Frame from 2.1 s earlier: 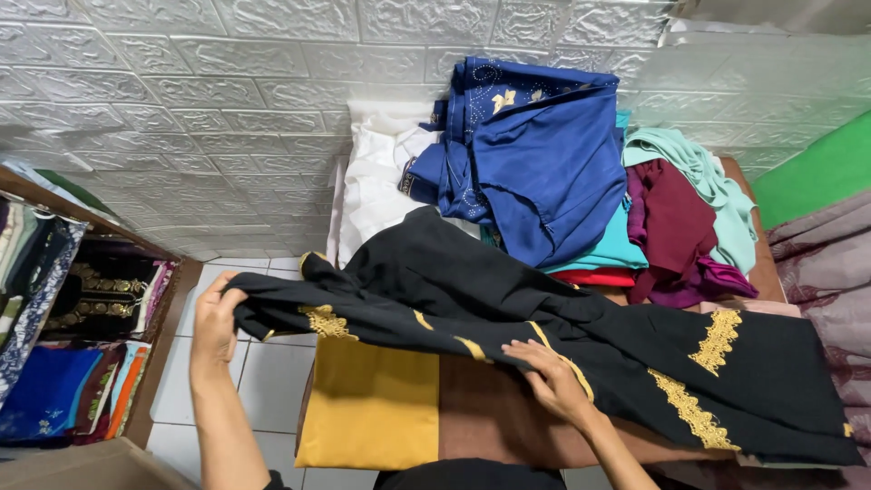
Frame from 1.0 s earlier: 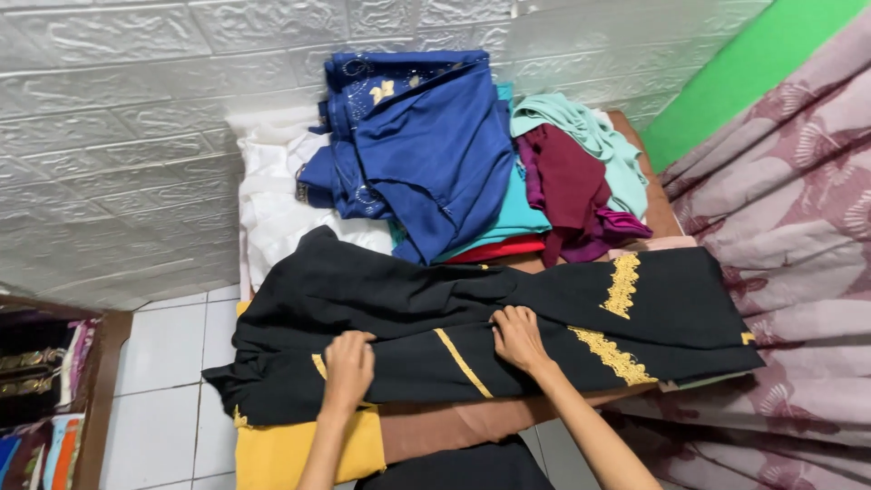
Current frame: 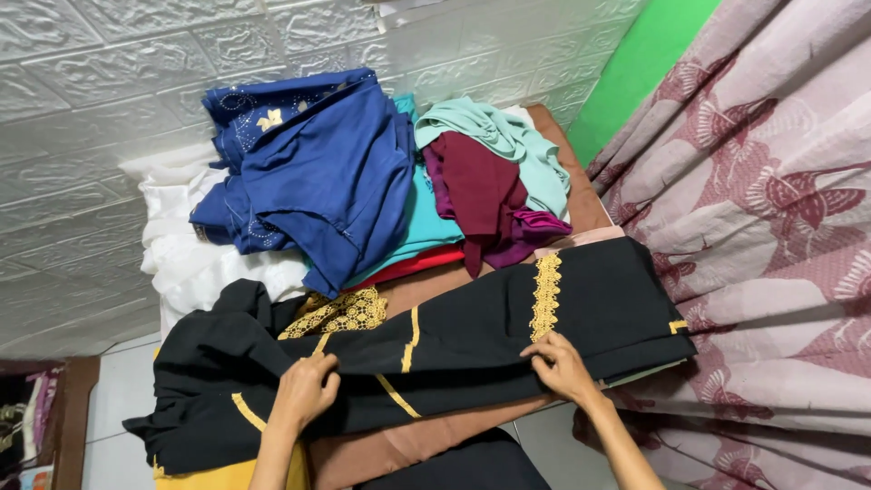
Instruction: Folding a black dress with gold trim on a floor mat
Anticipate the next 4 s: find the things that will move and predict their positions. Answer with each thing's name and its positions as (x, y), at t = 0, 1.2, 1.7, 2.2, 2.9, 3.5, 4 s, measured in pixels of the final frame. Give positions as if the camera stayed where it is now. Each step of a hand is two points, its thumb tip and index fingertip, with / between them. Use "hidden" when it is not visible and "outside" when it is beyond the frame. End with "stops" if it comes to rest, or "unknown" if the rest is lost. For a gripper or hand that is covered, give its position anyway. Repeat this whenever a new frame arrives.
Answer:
black dress with gold trim: (422, 354) (396, 372) (386, 377) (418, 370) (405, 368) (393, 367) (365, 384)
left hand: (335, 373)/(335, 368) (214, 403)/(220, 379) (176, 370)/(168, 373) (255, 362)/(228, 353) (132, 372)/(133, 376) (87, 376)/(75, 371) (121, 390)/(125, 379)
right hand: (532, 360)/(523, 356) (330, 341)/(330, 313) (281, 374)/(281, 368) (385, 340)/(387, 327) (385, 329)/(391, 326) (370, 327)/(375, 316) (206, 345)/(209, 323)

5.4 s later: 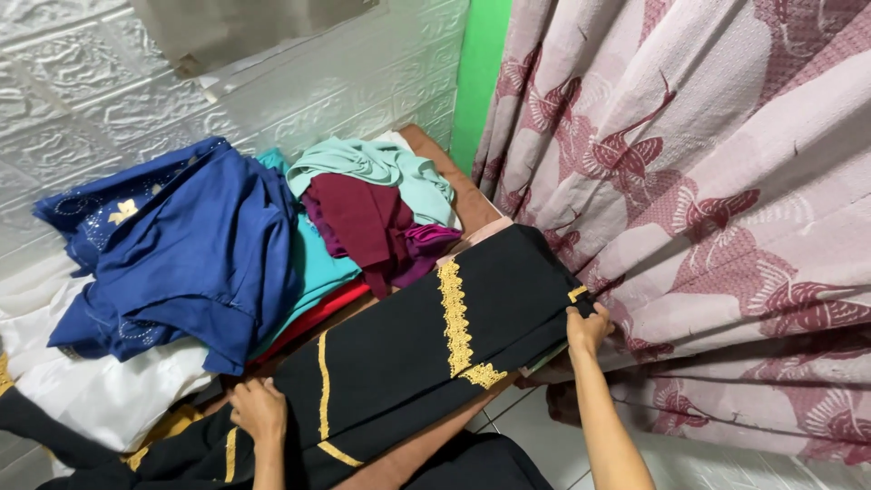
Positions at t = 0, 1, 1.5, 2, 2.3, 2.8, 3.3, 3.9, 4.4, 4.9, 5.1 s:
black dress with gold trim: (347, 381) (347, 377) (299, 409) (284, 432) (285, 439) (280, 439) (294, 423) (386, 377) (385, 387) (371, 389) (363, 390)
left hand: (269, 381)/(261, 383) (459, 362)/(454, 336) (350, 351)/(370, 359) (328, 405)/(307, 385) (329, 402)/(310, 401) (300, 433)/(290, 432) (334, 400)/(321, 391) (418, 407)/(409, 378) (296, 438)/(296, 424) outside outside
right hand: (571, 310)/(595, 305) (579, 277)/(587, 274) (406, 384)/(399, 369) (463, 337)/(460, 323) (458, 336)/(462, 328) (436, 338)/(447, 335) (458, 299)/(458, 295) (571, 247)/(575, 241) (411, 322)/(399, 316) (208, 440)/(183, 423) (120, 467)/(85, 434)

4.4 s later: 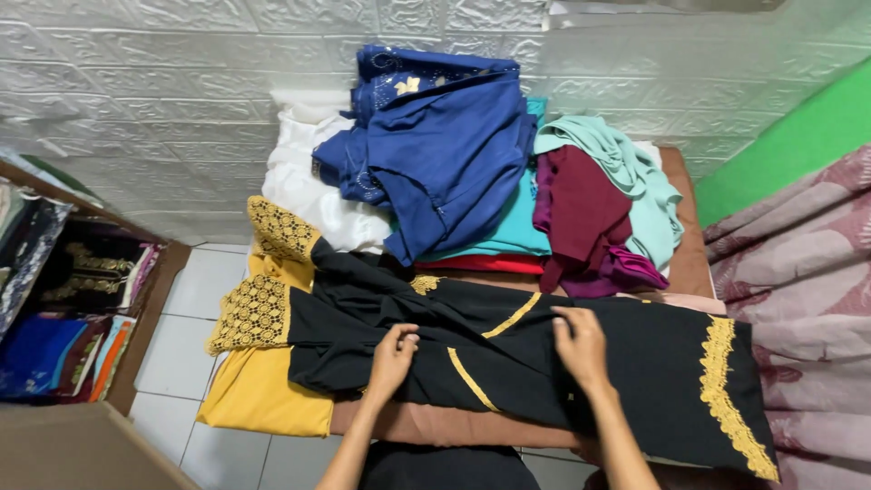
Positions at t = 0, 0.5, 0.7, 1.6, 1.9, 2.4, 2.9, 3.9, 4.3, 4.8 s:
black dress with gold trim: (504, 357) (494, 350) (490, 346) (481, 343) (485, 343) (483, 334) (482, 337) (496, 342) stops
left hand: (412, 339)/(417, 328) (278, 345)/(257, 341) (261, 339)/(242, 338) (266, 331)/(272, 317) (273, 330)/(283, 351) (287, 311)/(282, 292) (335, 339)/(329, 325) (297, 340)/(278, 345) (285, 359)/(277, 341) (378, 338)/(382, 322)
right hand: (562, 322)/(555, 309) (364, 293)/(357, 269) (305, 267)/(300, 229) (312, 326)/(304, 307) (285, 341)/(275, 321) (412, 274)/(416, 263) (408, 238)/(411, 234) (582, 347)/(571, 336) (602, 346)/(593, 335) (556, 339)/(559, 322)

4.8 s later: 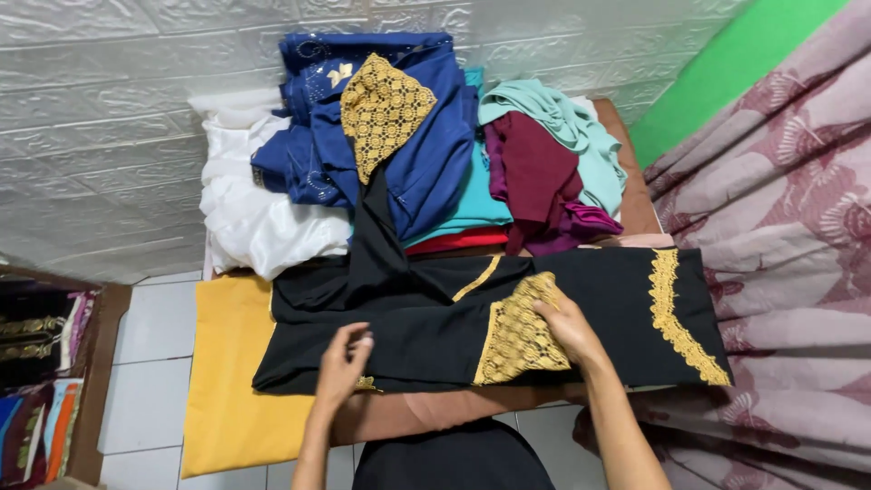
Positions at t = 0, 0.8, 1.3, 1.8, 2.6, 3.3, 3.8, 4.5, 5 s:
left hand: (361, 343)/(362, 325) (476, 334)/(473, 321) (439, 308)/(462, 292) (465, 289)/(465, 285) (459, 310)/(458, 305) (456, 329)/(469, 318) (379, 306)/(383, 289) (298, 273)/(290, 275) (279, 264)/(271, 263)
right hand: (535, 304)/(534, 287) (492, 339)/(488, 339) (471, 388)/(470, 392) (495, 328)/(498, 325) (564, 367)/(568, 359) (564, 355)/(559, 334) (481, 300)/(478, 287) (409, 179)/(406, 167) (425, 384)/(422, 346)

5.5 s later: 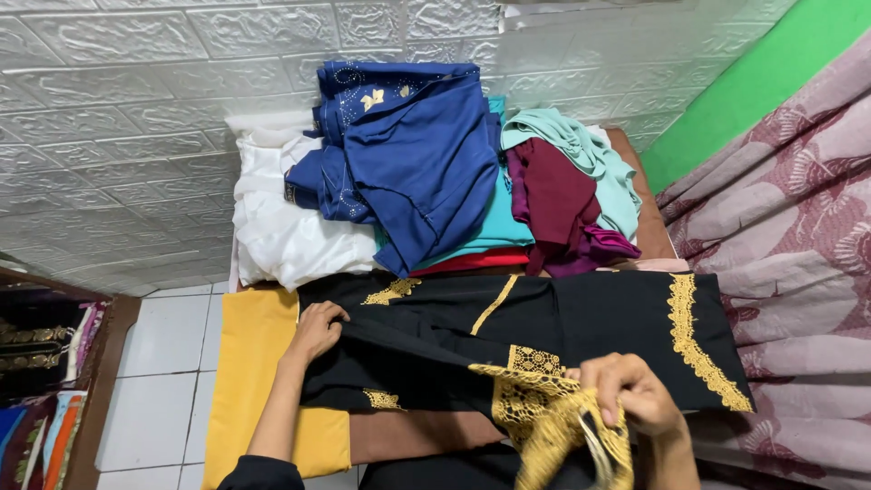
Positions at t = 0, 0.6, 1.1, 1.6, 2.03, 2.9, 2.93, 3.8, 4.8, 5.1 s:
left hand: (337, 325)/(347, 321) (351, 315)/(360, 312) (468, 338)/(466, 335) (482, 367)/(464, 355) (361, 352)/(363, 345) (457, 311)/(455, 304) (479, 318)/(475, 311) (538, 329)/(516, 303) (575, 317)/(564, 317) (554, 323)/(535, 302)
right hand: (587, 403)/(601, 425) (582, 345)/(580, 337) (547, 363)/(557, 344) (586, 350)/(575, 346) (612, 393)/(601, 404) (550, 327)/(552, 311) (539, 331)/(539, 313) (560, 332)/(574, 324) (581, 355)/(571, 334) (626, 344)/(613, 335)

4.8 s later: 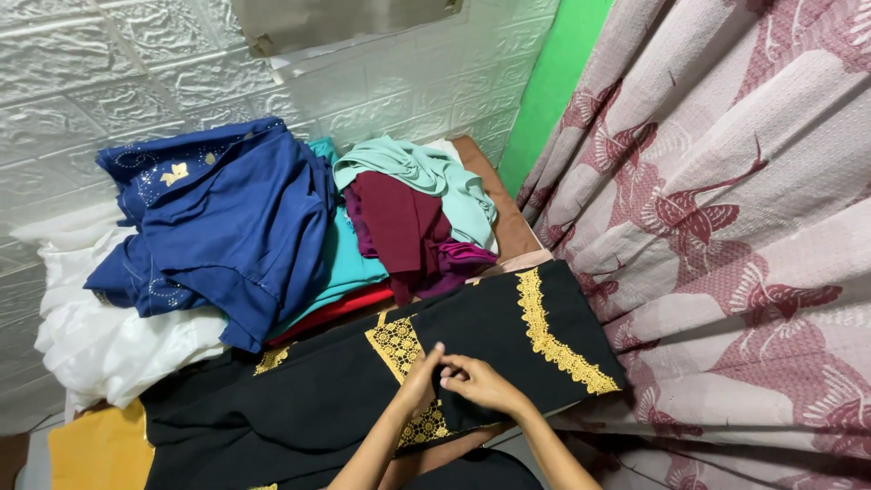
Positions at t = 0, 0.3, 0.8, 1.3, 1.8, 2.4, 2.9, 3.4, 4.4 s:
black dress with gold trim: (388, 381) (374, 392) (349, 396) (337, 408) (329, 405) (405, 381) (409, 379) (405, 383) (326, 415)
left hand: (431, 343)/(436, 340) (416, 353)/(402, 333) (280, 424)/(270, 416) (174, 462)/(164, 458) (152, 428)/(146, 409) (261, 433)/(245, 417) (274, 433)/(263, 416) (267, 416)/(259, 381) (253, 437)/(239, 432)
right hand: (445, 381)/(437, 359) (482, 357)/(473, 350) (485, 351)/(481, 335) (485, 351)/(491, 334) (473, 358)/(487, 347) (530, 331)/(538, 321) (541, 332)/(562, 326) (525, 332)/(530, 332) (395, 383)/(399, 377)

